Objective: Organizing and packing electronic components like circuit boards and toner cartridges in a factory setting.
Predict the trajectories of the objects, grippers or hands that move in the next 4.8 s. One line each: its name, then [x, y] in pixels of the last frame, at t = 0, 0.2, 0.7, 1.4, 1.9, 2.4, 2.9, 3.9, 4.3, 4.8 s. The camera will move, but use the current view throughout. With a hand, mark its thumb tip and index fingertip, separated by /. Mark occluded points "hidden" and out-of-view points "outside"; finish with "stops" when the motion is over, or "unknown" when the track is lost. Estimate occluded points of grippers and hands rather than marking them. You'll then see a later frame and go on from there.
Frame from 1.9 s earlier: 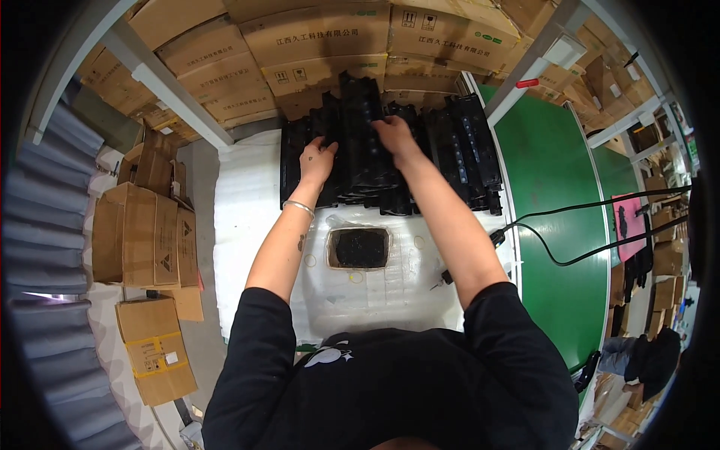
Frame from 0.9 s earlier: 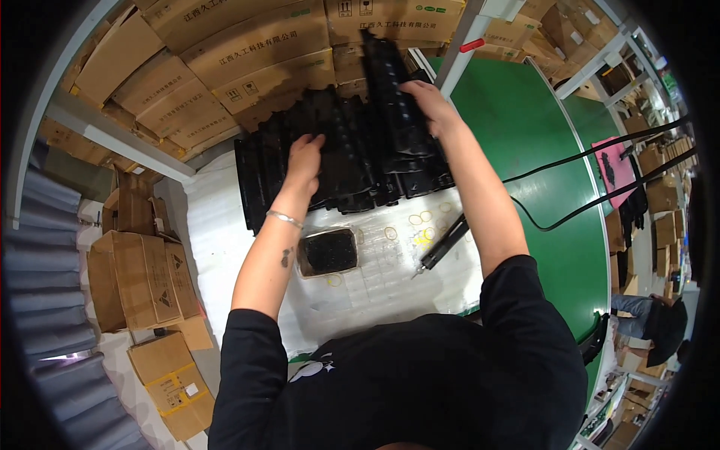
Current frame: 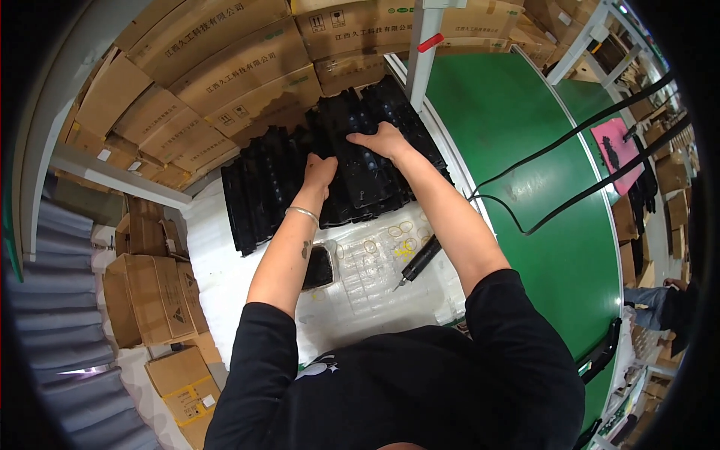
stack of black plastic panels: [362, 152] [362, 147] [388, 125] [417, 149] [450, 173] [375, 167] [261, 177] [258, 192] [226, 215] [381, 317]
black plastic panel with buttons: [328, 180] [331, 179] [329, 171] [337, 208] [364, 209] [207, 236] [245, 208] [240, 218] [216, 252] [318, 281]
left hand: [337, 155]/[322, 156] [340, 155]/[325, 154] [324, 166]/[321, 163] [338, 192]/[340, 189] [365, 201]/[365, 189] [201, 228]/[207, 225] [236, 201]/[242, 200] [231, 206]/[238, 202] [204, 234]/[215, 228] [332, 293]/[351, 283]
right hand: [350, 140]/[383, 129] [347, 136]/[372, 132] [377, 108]/[377, 107] [416, 128]/[408, 133] [456, 151]/[444, 153] [371, 145]/[362, 151] [244, 166]/[255, 167] [242, 180]/[270, 172] [213, 205]/[231, 195] [394, 332]/[400, 294]

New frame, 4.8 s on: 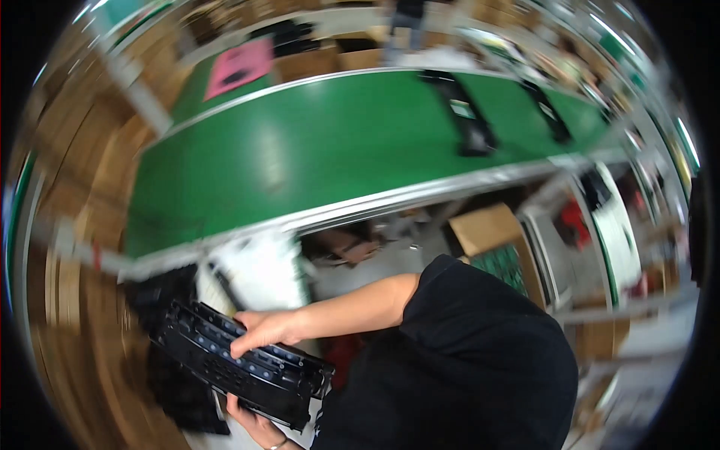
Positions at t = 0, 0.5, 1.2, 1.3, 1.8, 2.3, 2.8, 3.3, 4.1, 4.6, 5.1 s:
stack of black plastic panels: [250, 358] [521, 238] [627, 250] [624, 252] [610, 247] [614, 241] stops
black plastic panel with buttons: [245, 391] [450, 233] [617, 227] [614, 231] [610, 221] [606, 214] stops
bundle of black plastic panels: [188, 404] [188, 404] [188, 404] [188, 404] [188, 404] [188, 404] [188, 404] [188, 404] [197, 398] [196, 401] [202, 409]
left hand: [236, 386]/[237, 370] [484, 226]/[486, 228] [624, 226]/[623, 227] [622, 229]/[619, 227] [620, 226]/[623, 218] [618, 237]/[622, 229] [542, 241]/[536, 235] [412, 338]/[401, 331] [201, 419]/[214, 424] [203, 412]/[204, 410] [210, 421]/[206, 419]
right hand: [239, 356]/[231, 338] [536, 228]/[524, 218] [632, 249]/[628, 248] [629, 251]/[625, 250] [618, 240]/[617, 252] [623, 239]/[620, 252] [597, 275]/[600, 278] [448, 293]/[436, 286] [187, 376]/[177, 358] [192, 386]/[182, 366] [203, 402]/[189, 380]

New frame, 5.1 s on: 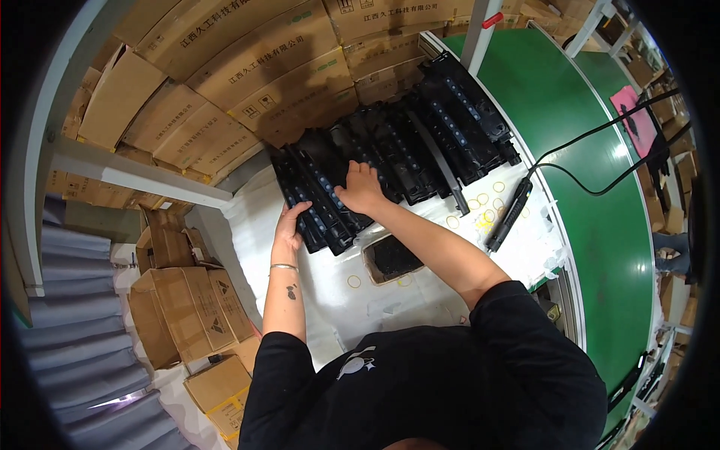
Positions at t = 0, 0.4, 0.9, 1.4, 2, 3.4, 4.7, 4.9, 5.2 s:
bundle of black plastic panels: [324, 189] [325, 184] [320, 191] [320, 192] [307, 187] outside outside stops
left hand: [309, 203]/[306, 193] [303, 194]/[306, 192] [298, 200]/[302, 196] [296, 198]/[302, 196] [276, 193]/[290, 187] outside outside outside outside
right hand: [337, 190]/[355, 161] [339, 162]/[366, 140] [327, 170]/[365, 149] [328, 175]/[359, 161] [313, 163]/[328, 149] outside outside outside outside

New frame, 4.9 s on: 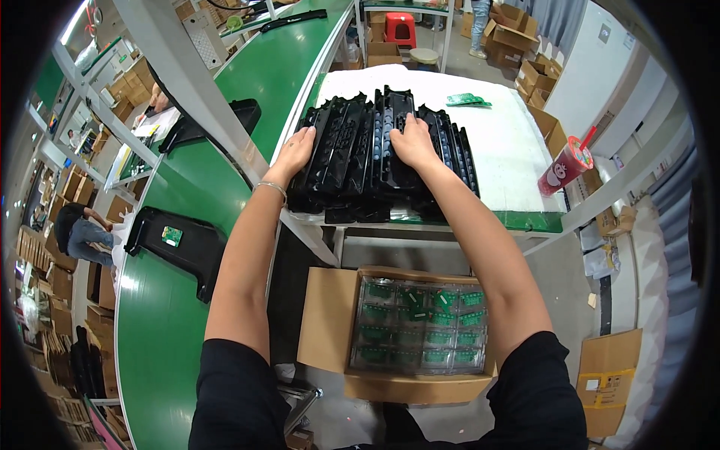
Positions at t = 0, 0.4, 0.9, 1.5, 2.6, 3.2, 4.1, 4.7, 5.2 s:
left hand: [312, 126]/[306, 126] [333, 169]/[316, 149] outside unknown
right hand: [394, 129]/[411, 115] [410, 125]/[416, 116] outside outside unknown

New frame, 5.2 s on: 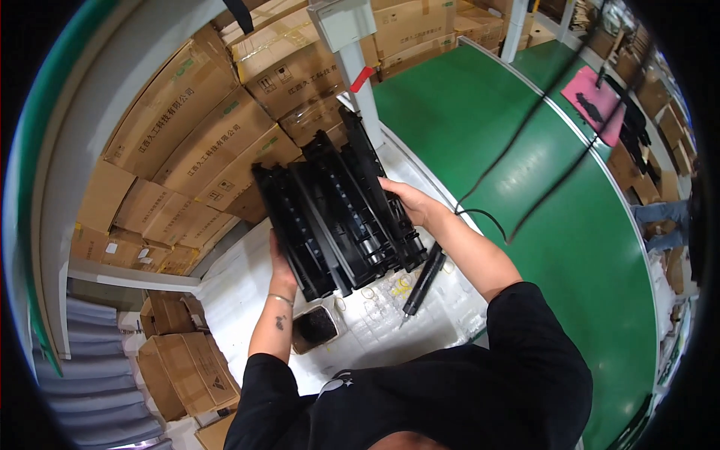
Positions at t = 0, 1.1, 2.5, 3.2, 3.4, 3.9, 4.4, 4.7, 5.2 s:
large bundle of black plastic panels: [338, 211] outside outside outside outside outside outside outside hidden
left hand: [268, 227]/[300, 214] outside unknown
right hand: [376, 176]/[360, 189] outside unknown

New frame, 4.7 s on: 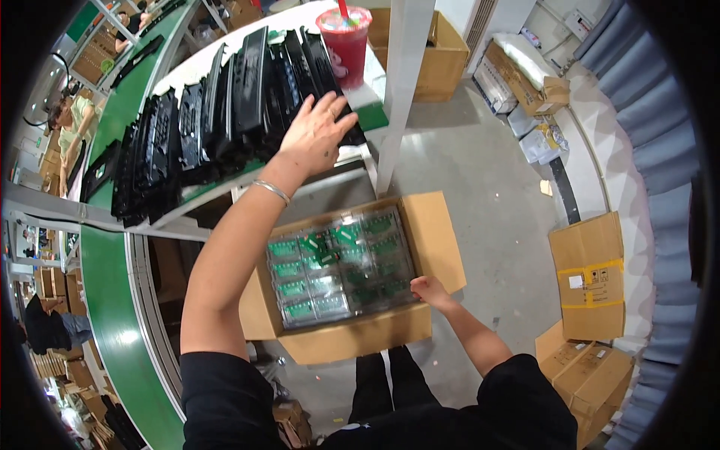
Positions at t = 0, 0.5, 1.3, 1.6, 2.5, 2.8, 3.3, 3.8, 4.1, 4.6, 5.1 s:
large bundle of black plastic panels: [279, 96] hidden hidden hidden hidden hidden [257, 108] stops
small box of black screws: hidden hidden outside outside outside [479, 421] [587, 211] [520, 43] [373, 0] [293, 36] [286, 25]
left hand: [334, 140]/[357, 112] [350, 381]/[342, 370] outside outside outside [449, 438]/[430, 430] [559, 265]/[538, 249] [526, 161]/[501, 154] [462, 204]/[442, 217] [516, 230]/[513, 233] [534, 240]/[527, 249]
right hand: [412, 285]/[411, 285] [442, 353]/[444, 351] [391, 296]/[386, 295] [371, 351]/[365, 347] [415, 409]/[392, 396] [497, 411]/[475, 388] [601, 221]/[589, 208] [532, 45]/[514, 42] outside/[373, 5] [293, 31]/[289, 34] [393, 126]/[391, 122]

